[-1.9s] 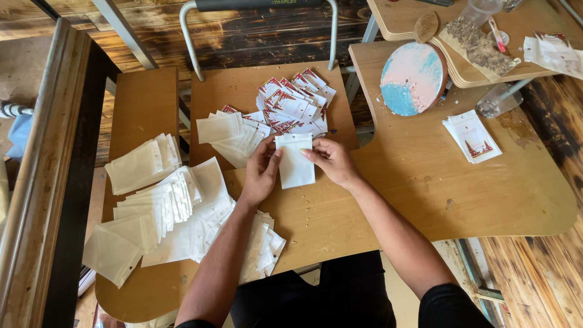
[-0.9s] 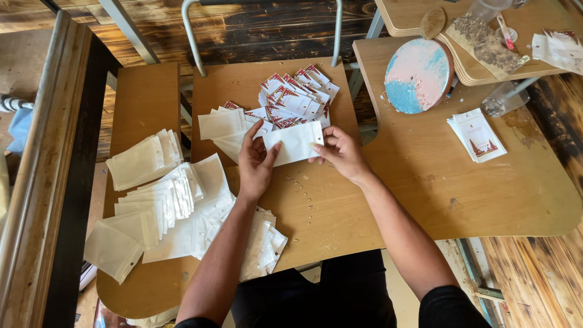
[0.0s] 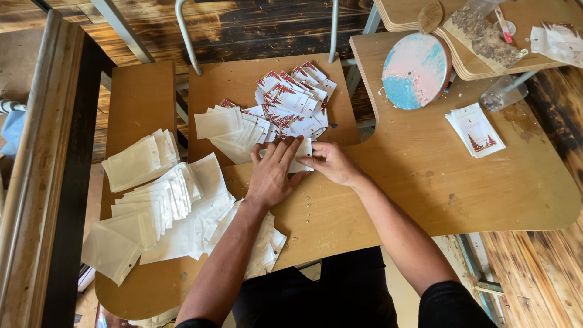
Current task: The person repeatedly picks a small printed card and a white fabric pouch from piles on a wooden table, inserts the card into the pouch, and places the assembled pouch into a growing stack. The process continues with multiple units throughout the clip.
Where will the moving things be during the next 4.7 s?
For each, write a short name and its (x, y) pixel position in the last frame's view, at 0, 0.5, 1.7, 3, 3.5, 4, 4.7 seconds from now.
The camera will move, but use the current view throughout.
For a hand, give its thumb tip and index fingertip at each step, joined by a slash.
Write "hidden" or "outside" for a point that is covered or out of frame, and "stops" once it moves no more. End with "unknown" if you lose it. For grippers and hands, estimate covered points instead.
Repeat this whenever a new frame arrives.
white pouch with clear front: (293, 156) (294, 157) (298, 161) (298, 158) (295, 162) (298, 145) (280, 148)
left hand: (305, 174)/(301, 138) (307, 174)/(299, 139) (307, 179)/(303, 143) (311, 170)/(299, 139) (310, 174)/(290, 156) (307, 174)/(303, 165) (302, 169)/(297, 169)
right hand: (296, 160)/(299, 162) (298, 166)/(297, 164) (301, 164)/(314, 169) (305, 160)/(310, 158) (299, 163)/(306, 161) (302, 163)/(306, 161) (303, 158)/(307, 155)

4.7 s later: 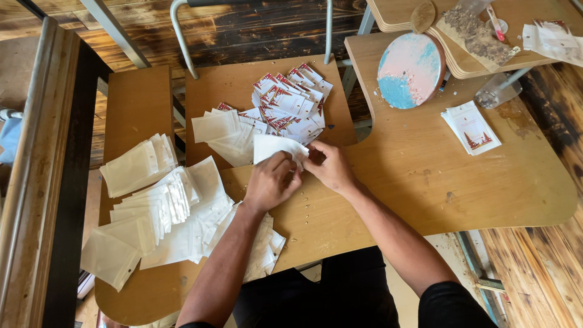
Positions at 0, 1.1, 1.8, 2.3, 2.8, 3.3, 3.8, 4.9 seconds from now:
white pouch with clear front: (278, 149) (301, 169) (303, 170) (303, 168) (298, 161) (300, 161) (296, 157) (294, 158)
card with red tree print: hidden hidden hidden hidden hidden (290, 98) (293, 97) (328, 152)
left hand: (299, 170)/(295, 171) (305, 183)/(306, 148) (304, 187)/(307, 152) (307, 184)/(306, 150) (304, 177)/(296, 143) (309, 174)/(295, 140) (305, 168)/(290, 137) (300, 176)/(291, 138)
right hand: (300, 160)/(305, 157) (303, 174)/(300, 165) (304, 179)/(304, 172) (304, 166)/(307, 170) (315, 131)/(306, 124) (288, 111)/(298, 89) (297, 96)/(301, 92) (335, 153)/(337, 139)

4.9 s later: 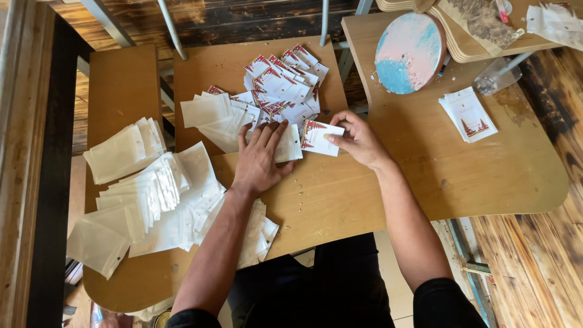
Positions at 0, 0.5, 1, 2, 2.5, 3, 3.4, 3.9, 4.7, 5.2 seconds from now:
card with red tree print: (322, 138) (324, 146) (323, 140) (311, 142) (309, 144) (307, 146) (305, 148) (301, 149) (301, 144) (299, 144)
left hand: (293, 163)/(284, 123) (292, 164)/(285, 127) (290, 163)/(282, 125) (290, 159)/(282, 125) (291, 159)/(284, 125) (289, 161)/(289, 128) (290, 163)/(289, 130) (291, 165)/(292, 133) (290, 161)/(287, 126) (290, 163)/(286, 126)
right hand: (329, 139)/(331, 124) (330, 148)/(322, 131) (313, 157)/(315, 120) (309, 151)/(310, 132) (307, 152)/(305, 136) (308, 152)/(303, 138) (307, 157)/(303, 139) (307, 159)/(303, 140) (316, 137)/(318, 137) (315, 136)/(314, 137)

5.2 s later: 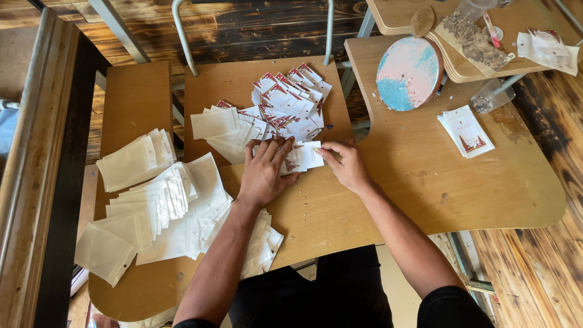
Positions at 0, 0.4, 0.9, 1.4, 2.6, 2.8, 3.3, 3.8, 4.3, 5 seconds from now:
white pouch with clear front: (291, 160) (295, 162) (299, 165) (300, 165) (304, 171) (304, 173) (296, 159) (299, 156) (300, 166) (300, 171)
card with red tree print: (304, 157) (302, 160) (302, 165) (302, 165) (306, 171) (306, 173) (297, 161) (300, 162) (301, 171) (300, 176)
left hand: (295, 174)/(292, 139) (298, 178)/(298, 143) (305, 180)/(304, 147) (304, 182)/(307, 147) (309, 182)/(311, 155) (309, 185)/(313, 160) (312, 177)/(296, 136) (284, 151)/(272, 123) (285, 151)/(288, 153) (287, 150)/(289, 163)
right hand: (319, 149)/(319, 150) (312, 157)/(313, 158) (305, 159)/(310, 161) (305, 162)/(316, 164) (311, 171)/(310, 164) (311, 172)/(309, 166) (315, 154)/(313, 163) (312, 152)/(310, 161) (309, 148)/(304, 140) (297, 146)/(295, 149)

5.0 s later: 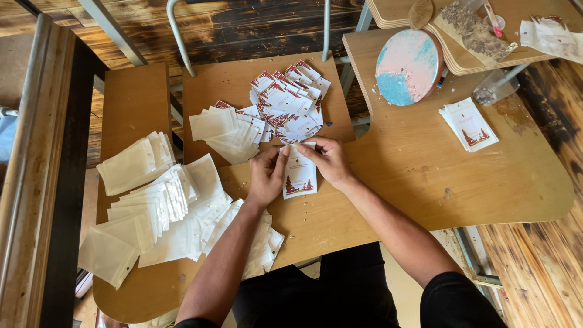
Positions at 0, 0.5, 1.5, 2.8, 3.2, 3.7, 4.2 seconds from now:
white pouch with clear front: (299, 169) (298, 169) (294, 150) (477, 118) (476, 114) (471, 122) (471, 122)
card with red tree print: (299, 175) (298, 175) (295, 156) (479, 122) (479, 117) (473, 126) (473, 126)
left hand: (285, 148)/(287, 162) (281, 148)/(287, 161) (285, 150)/(283, 132) (292, 158)/(302, 150) (292, 157)/(301, 149) (293, 161)/(301, 151) (299, 167)/(308, 159)
right hand: (294, 145)/(293, 148) (310, 140)/(302, 151) (305, 146)/(305, 148) (499, 109)/(498, 110) (464, 118)/(491, 101) (451, 119)/(486, 99) (358, 145)/(356, 129)

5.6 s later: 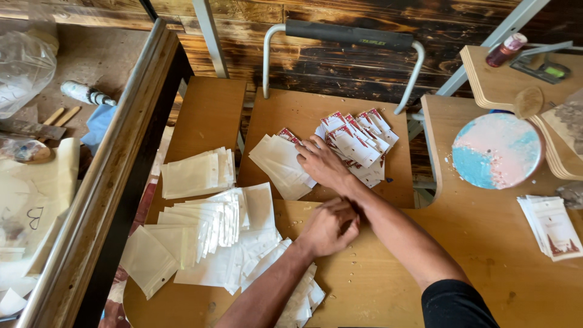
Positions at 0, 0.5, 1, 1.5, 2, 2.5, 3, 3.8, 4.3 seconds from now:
white pouch with clear front: (286, 157) (294, 151) (292, 151) (343, 178) (368, 202) (363, 209) (355, 212) (363, 208) (358, 211)
left hand: (360, 221)/(354, 227) (357, 217)/(352, 221) (355, 217)/(350, 219) (343, 197)/(318, 173) (350, 201)/(350, 198) (353, 203)/(356, 203) (343, 205)/(350, 200) (367, 228)/(374, 190) (361, 230)/(368, 192)
right hand: (303, 161)/(303, 160) (295, 164)/(300, 138) (295, 162)/(302, 139) (350, 173)/(344, 159) (386, 207)/(390, 172) (376, 201)/(373, 199) (373, 208)/(370, 198) (368, 216)/(371, 210) (366, 218)/(364, 209)

